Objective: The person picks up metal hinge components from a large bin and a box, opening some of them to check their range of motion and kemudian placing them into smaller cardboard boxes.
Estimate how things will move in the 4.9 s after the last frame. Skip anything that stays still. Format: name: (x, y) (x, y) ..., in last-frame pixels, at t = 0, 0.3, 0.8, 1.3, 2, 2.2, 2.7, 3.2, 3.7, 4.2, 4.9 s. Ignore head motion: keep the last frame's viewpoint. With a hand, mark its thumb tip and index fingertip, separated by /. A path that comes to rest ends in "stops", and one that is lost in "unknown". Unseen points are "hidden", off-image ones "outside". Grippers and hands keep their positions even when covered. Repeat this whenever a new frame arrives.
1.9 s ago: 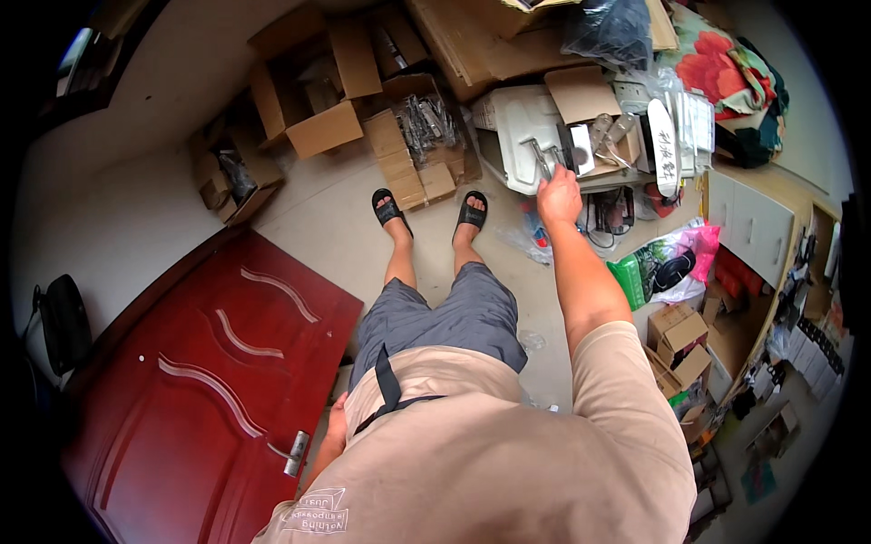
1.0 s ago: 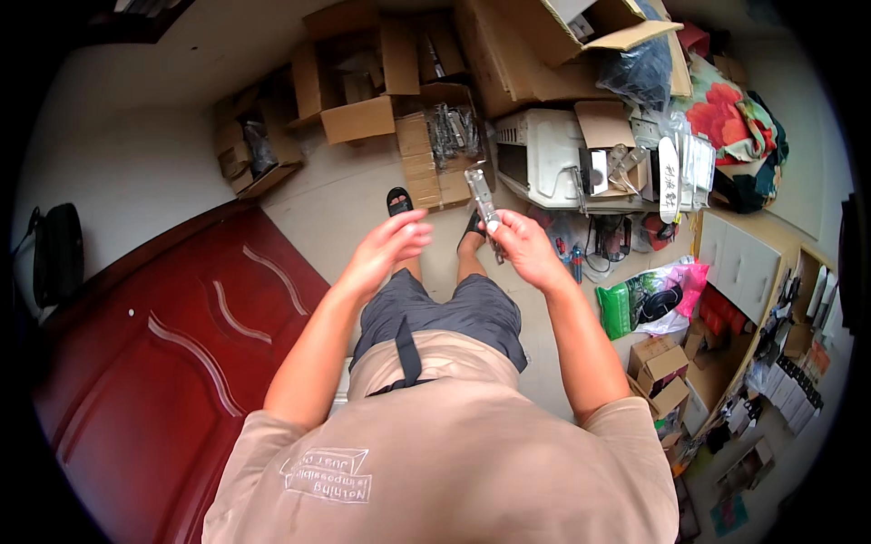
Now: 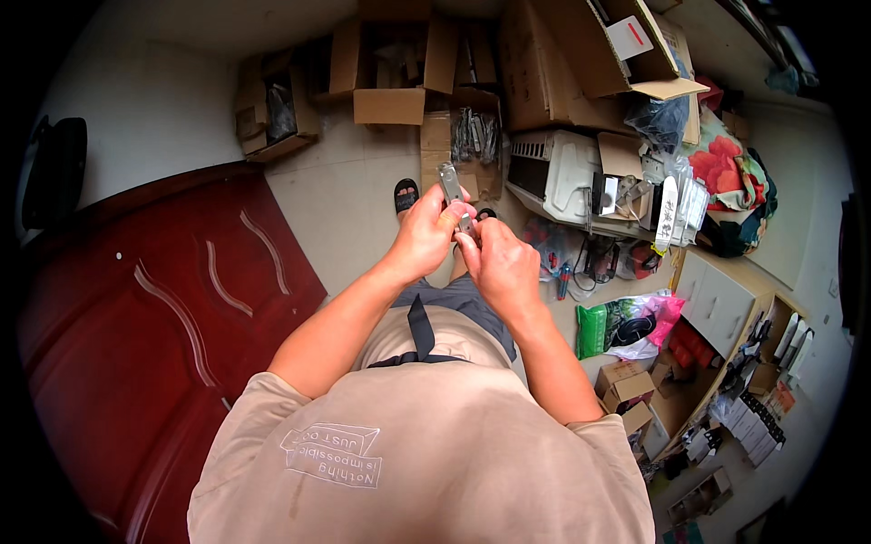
silver metal folding hinge: (456, 199) (453, 202) (459, 217) (470, 209) (468, 236) (463, 238) (468, 236) (471, 229) (481, 231) (469, 251) (464, 267)
left hand: (462, 203)/(465, 197) (460, 205)/(459, 206) (467, 224)/(470, 221) (475, 242)/(480, 235) (440, 260)/(438, 269) (422, 255)/(415, 267) (419, 266)/(418, 268) (427, 268)/(444, 260) (452, 254)/(454, 231) (440, 249)/(456, 215) (428, 267)/(453, 239)
right hand: (462, 239)/(481, 235) (464, 241)/(482, 241) (479, 238)/(484, 243) (475, 249)/(481, 257) (490, 296)/(499, 292) (506, 304)/(526, 303) (520, 303)/(538, 302) (515, 278)/(520, 277) (508, 271)/(510, 255) (498, 282)/(505, 270) (498, 301)/(504, 287)

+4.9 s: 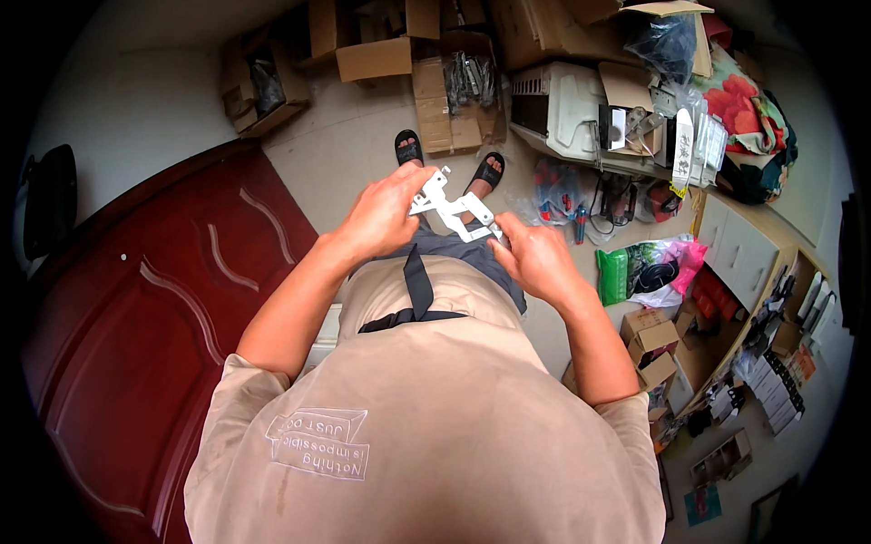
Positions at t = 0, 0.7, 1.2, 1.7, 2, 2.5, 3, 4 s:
silver metal folding hinge: (452, 209) (448, 261) (453, 219) (445, 258) (450, 262) (451, 291) (459, 257) (466, 206)
left hand: (412, 213)/(437, 180) (387, 261)/(421, 260) (418, 218)/(428, 185) (405, 253)/(428, 229) (424, 266)/(433, 241) (427, 289)/(427, 291) (445, 252)/(442, 254) (456, 190)/(461, 188)
right hand: (495, 245)/(501, 229) (504, 268)/(500, 259) (514, 232)/(512, 220) (504, 266)/(508, 262) (493, 297)/(511, 269) (485, 316)/(508, 301) (496, 272)/(505, 273) (493, 213)/(498, 224)

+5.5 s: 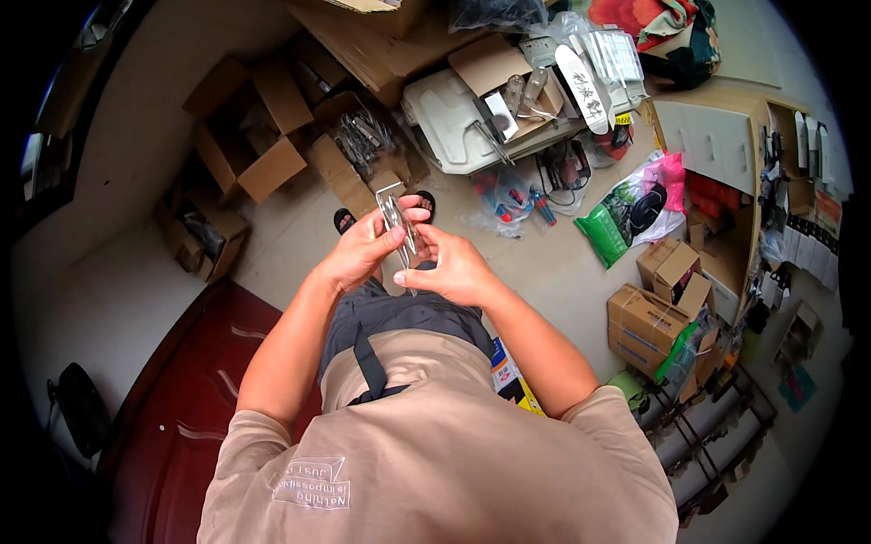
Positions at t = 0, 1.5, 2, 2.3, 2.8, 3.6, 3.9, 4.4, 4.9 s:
silver metal folding hinge: (397, 228) (369, 194) (343, 202) (332, 208) (329, 214) (343, 215) (344, 220) (343, 219) (335, 224)
silver metal folding hinge: (489, 140) (465, 150) (354, 183) (337, 195) (328, 204) (342, 203) stops
left hand: (402, 226)/(415, 200) (359, 180)/(377, 170) (323, 185)/(352, 171) (325, 196)/(344, 180) (332, 205)/(344, 188) (356, 214)/(359, 199) (358, 219)/(360, 207) (357, 218)/(360, 208) (350, 222)/(355, 211)
right hand: (399, 280)/(410, 235) (476, 176)/(480, 178) (384, 204)/(368, 209) (362, 214)/(356, 218) (354, 227)/(356, 223) (361, 232)/(363, 226) (366, 233)/(369, 226) (371, 231)/(379, 225) (388, 213)/(397, 207)

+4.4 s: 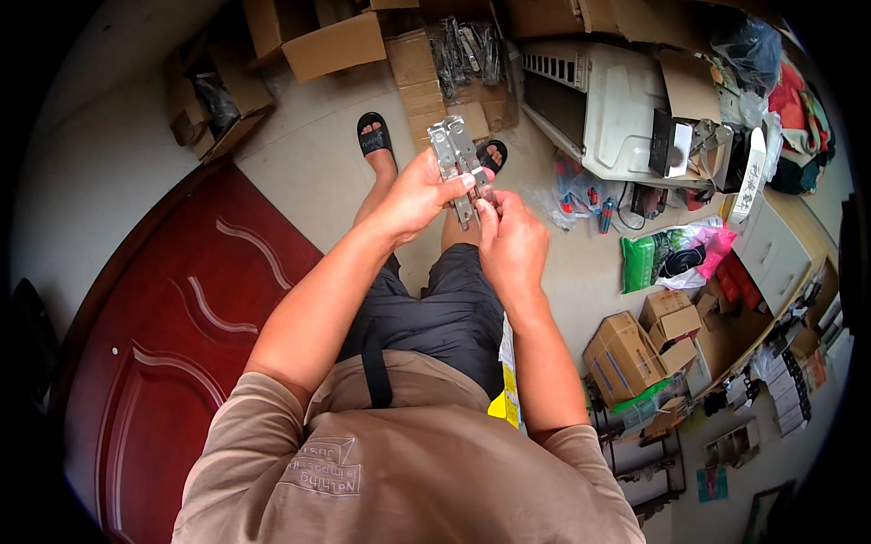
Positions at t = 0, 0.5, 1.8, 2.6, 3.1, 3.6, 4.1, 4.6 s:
silver metal folding hinge: (449, 170) (438, 174) (440, 171) (450, 191) (446, 188) (463, 193) (477, 191) (594, 115)
silver metal folding hinge: (470, 163) (480, 160) (482, 191) (463, 200) (461, 212) (477, 212) (507, 208) (638, 159)
left hand: (474, 180)/(480, 165) (466, 184)/(473, 168) (442, 167)/(453, 158) (460, 206)/(467, 201) (456, 213)/(461, 208) (470, 217)/(476, 210) (480, 217)/(484, 210) (581, 129)/(571, 127)
right hand: (483, 205)/(495, 200) (517, 193)/(531, 190) (458, 211)/(489, 193) (453, 231)/(475, 204) (450, 235)/(465, 211) (468, 234)/(479, 212) (501, 236)/(509, 216) (634, 189)/(624, 174)

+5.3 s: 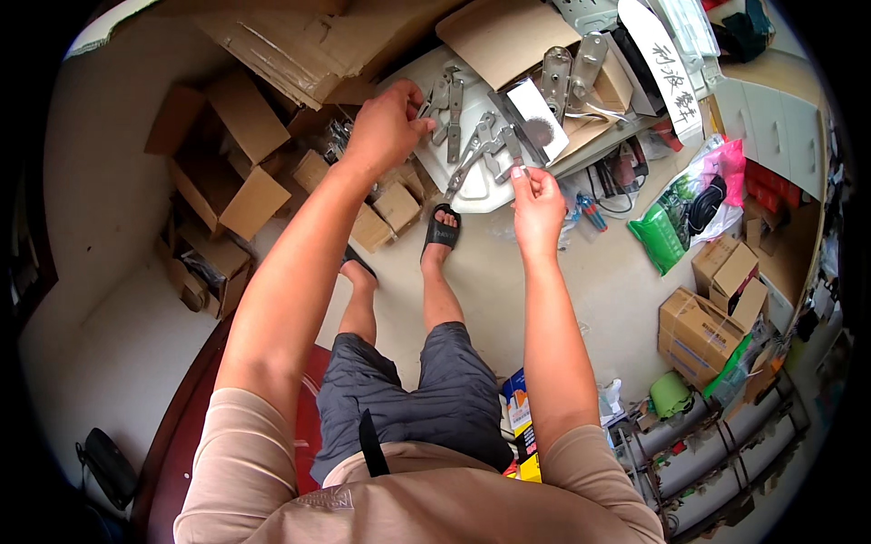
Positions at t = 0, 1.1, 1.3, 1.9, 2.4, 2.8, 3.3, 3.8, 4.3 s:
silver metal folding hinge: hidden hidden hidden hidden hidden (363, 175) (358, 186) (343, 172) (352, 194)
left hand: (431, 125)/(415, 103) (339, 227)/(341, 218) (352, 212)/(356, 200) (339, 225)/(332, 216) (332, 222)/(329, 215) (344, 186)/(337, 170) (360, 189)/(373, 186) (341, 184)/(360, 170) (352, 210)/(371, 194)
right hand: (517, 171)/(521, 171) (382, 238)/(390, 228) (370, 213)/(381, 202) (359, 177)/(364, 170) (367, 168)/(370, 164) (386, 163)/(388, 159) (367, 165)/(371, 157) (351, 196)/(361, 180) (359, 226)/(369, 209)

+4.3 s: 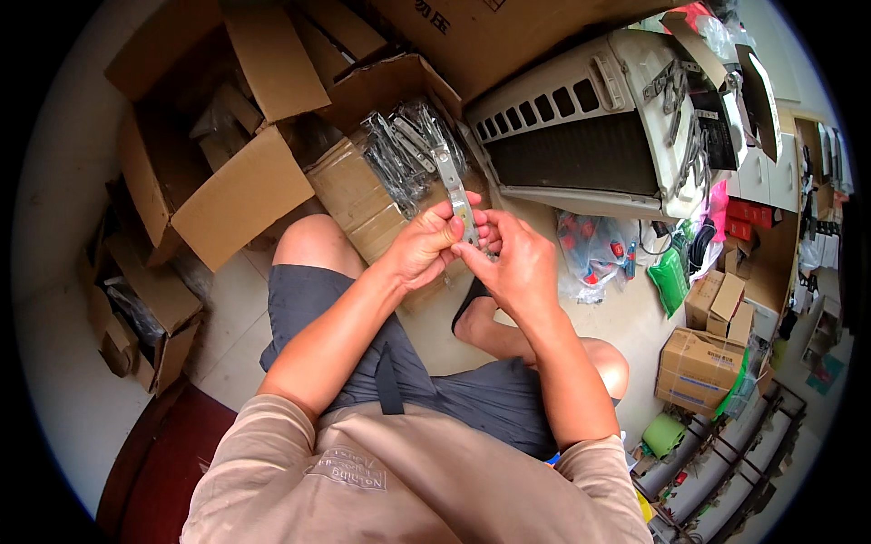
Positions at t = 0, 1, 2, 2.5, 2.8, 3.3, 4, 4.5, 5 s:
silver metal folding hinge: (455, 193) (458, 206) (453, 217) (447, 220) (453, 214) (445, 227) (449, 213) (433, 221) (437, 205)
left hand: (459, 217)/(477, 200) (452, 214)/(471, 195) (476, 241)/(474, 227) (472, 249)/(461, 243) (473, 245)/(457, 239) (455, 236)/(453, 245) (443, 274)/(447, 244) (399, 272)/(407, 246) (362, 233)/(375, 204)
right hand: (464, 247)/(483, 220) (485, 234)/(499, 221) (477, 251)/(492, 242) (469, 259)/(484, 253) (465, 259)/(479, 254) (444, 262)/(437, 265) (442, 254)/(426, 264) (441, 285)/(442, 288) (478, 279)/(479, 290)

